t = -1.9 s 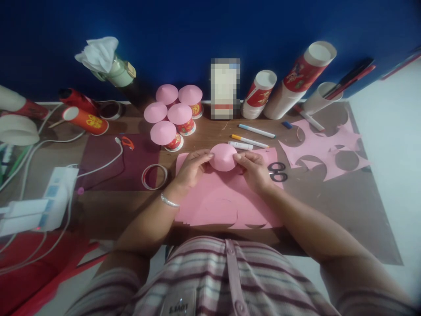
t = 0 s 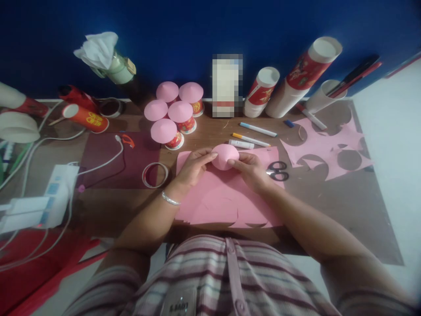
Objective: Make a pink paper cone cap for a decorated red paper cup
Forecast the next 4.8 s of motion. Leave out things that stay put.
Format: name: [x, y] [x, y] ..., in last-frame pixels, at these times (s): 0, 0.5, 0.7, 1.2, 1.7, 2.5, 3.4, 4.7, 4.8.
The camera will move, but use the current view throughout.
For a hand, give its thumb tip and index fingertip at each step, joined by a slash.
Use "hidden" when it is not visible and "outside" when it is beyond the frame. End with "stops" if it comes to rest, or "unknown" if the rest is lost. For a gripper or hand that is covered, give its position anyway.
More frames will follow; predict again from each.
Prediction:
pink paper cone: [225, 156] [223, 155] [225, 154] [225, 154] [223, 154] [222, 153] [220, 169] [205, 172] [199, 175]
left hand: [217, 153]/[219, 154] [215, 151]/[218, 152] [215, 151]/[217, 154] [215, 152]/[216, 155] [214, 151]/[214, 154] [210, 147]/[209, 152] [214, 158]/[212, 160] [197, 169]/[195, 171] [191, 172]/[189, 171]
right hand: [228, 160]/[224, 159] [229, 160]/[227, 161] [230, 159]/[231, 161] [230, 159]/[228, 159] [238, 148]/[234, 158] [238, 147]/[234, 157] [231, 155]/[233, 165] [225, 164]/[223, 166] [224, 166]/[221, 167]

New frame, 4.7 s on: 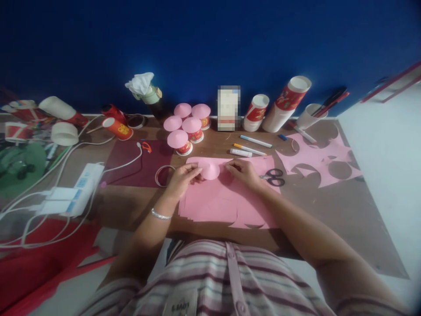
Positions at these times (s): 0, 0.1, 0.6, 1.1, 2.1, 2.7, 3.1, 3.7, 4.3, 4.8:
pink paper cone: [209, 170] [204, 173] [190, 166] [183, 166] stops
left hand: [203, 168]/[201, 172] [198, 171]/[196, 172] [185, 169]/[182, 162] [177, 168]/[173, 161] [170, 170]/[167, 162] [187, 172]/[187, 164] [183, 175]/[186, 171] [231, 177]/[237, 164] [231, 173]/[239, 166] [248, 142]/[252, 131]
right hand: [226, 166]/[225, 169] [226, 168]/[223, 170] [225, 170]/[221, 171] [225, 170]/[221, 170] [225, 171]/[220, 172] [225, 171]/[219, 171] [233, 170]/[231, 173] [250, 154]/[250, 152] [256, 114]/[252, 106] [251, 105]/[252, 99]

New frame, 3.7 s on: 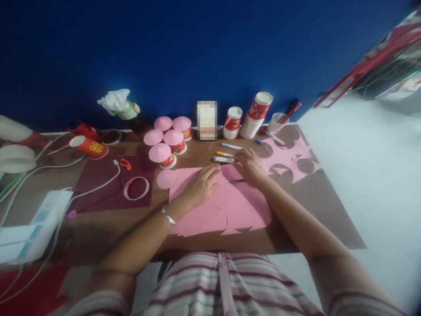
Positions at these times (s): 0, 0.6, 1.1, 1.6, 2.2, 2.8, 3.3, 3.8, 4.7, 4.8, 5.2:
decorated red paper cup: [233, 121] [232, 120] [231, 121] [231, 122] [232, 123] [222, 114] [205, 171] [206, 179] [205, 175] [208, 176] [208, 179]
left hand: [217, 185]/[222, 172] [217, 181]/[224, 173] [229, 150]/[232, 140] [229, 151]/[232, 138] [230, 151]/[233, 140] [224, 158]/[221, 142] [204, 179]/[193, 155] [208, 185]/[206, 166] unknown
right hand: [232, 161]/[232, 159] [232, 125]/[228, 118] [227, 117]/[227, 111] [230, 117]/[227, 113] [229, 118]/[227, 112] [232, 110]/[228, 98] [216, 170]/[214, 168] [217, 172]/[212, 174] [214, 183]/[209, 163] [217, 184]/[210, 166] [235, 180]/[229, 173]

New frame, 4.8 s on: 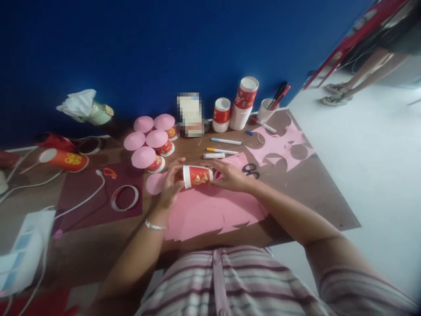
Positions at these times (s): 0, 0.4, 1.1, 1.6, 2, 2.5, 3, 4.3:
white marker with yellow cap: [222, 151] [222, 151] [222, 151] [217, 146] [212, 149] [204, 158] [208, 154] [210, 155]
left hand: [183, 183]/[183, 171] [206, 189]/[199, 169] [199, 184]/[194, 169] [200, 184]/[198, 170] [195, 180]/[194, 168] [195, 165]/[191, 153] [198, 163]/[198, 158] [197, 163]/[198, 162]
right hand: [209, 184]/[199, 165] [227, 177]/[221, 170] [233, 156]/[232, 156] [229, 148]/[225, 149] [221, 148]/[221, 152] [214, 159]/[214, 159] [216, 158]/[211, 154] [215, 154]/[211, 154]

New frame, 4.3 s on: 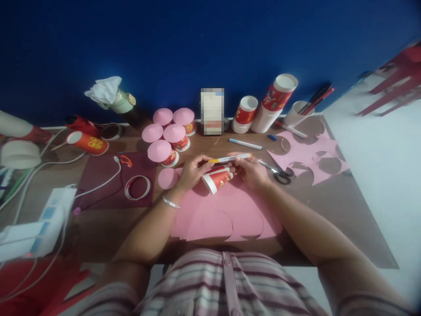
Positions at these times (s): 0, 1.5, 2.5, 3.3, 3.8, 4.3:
white marker with light blue ends: [245, 144] [245, 144] [235, 157] [244, 152] stops
light blue marker cap: [233, 140] [234, 140] [219, 163] [210, 160] stops
left hand: [213, 163]/[214, 162] [219, 155]/[220, 152] [219, 167]/[221, 163] [207, 162]/[210, 156] [205, 159]/[209, 152] [208, 159]/[210, 155]
right hand: [235, 157]/[229, 156] [252, 147]/[250, 147] [238, 155]/[234, 156] [248, 149]/[244, 149] stops

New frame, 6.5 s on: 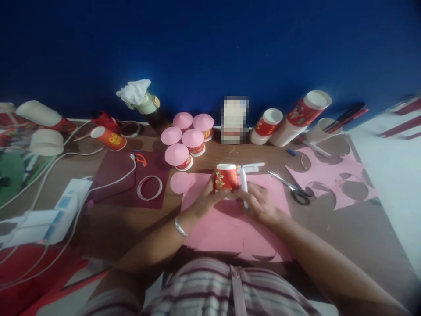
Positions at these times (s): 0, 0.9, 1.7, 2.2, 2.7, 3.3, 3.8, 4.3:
decorated red paper cup: [227, 180] [222, 177] [225, 175] [224, 178] [219, 174] [222, 176] [225, 179] [225, 179]
white marker with light blue ends: [244, 186] [245, 187] [247, 182] [246, 188] [271, 173] [273, 174] [256, 179] [279, 168]
left hand: [229, 188]/[229, 176] [223, 181]/[227, 177] [219, 177]/[229, 170] [226, 187]/[226, 176] [214, 175]/[221, 166] [216, 175]/[225, 172] [222, 179]/[228, 173] [222, 180]/[228, 169]
right hand: [242, 195]/[231, 192] [241, 196]/[232, 191] [237, 192]/[234, 190] [243, 194]/[232, 192] [267, 178]/[259, 168] [266, 169]/[263, 171] [252, 172]/[249, 180] [263, 166]/[257, 162]

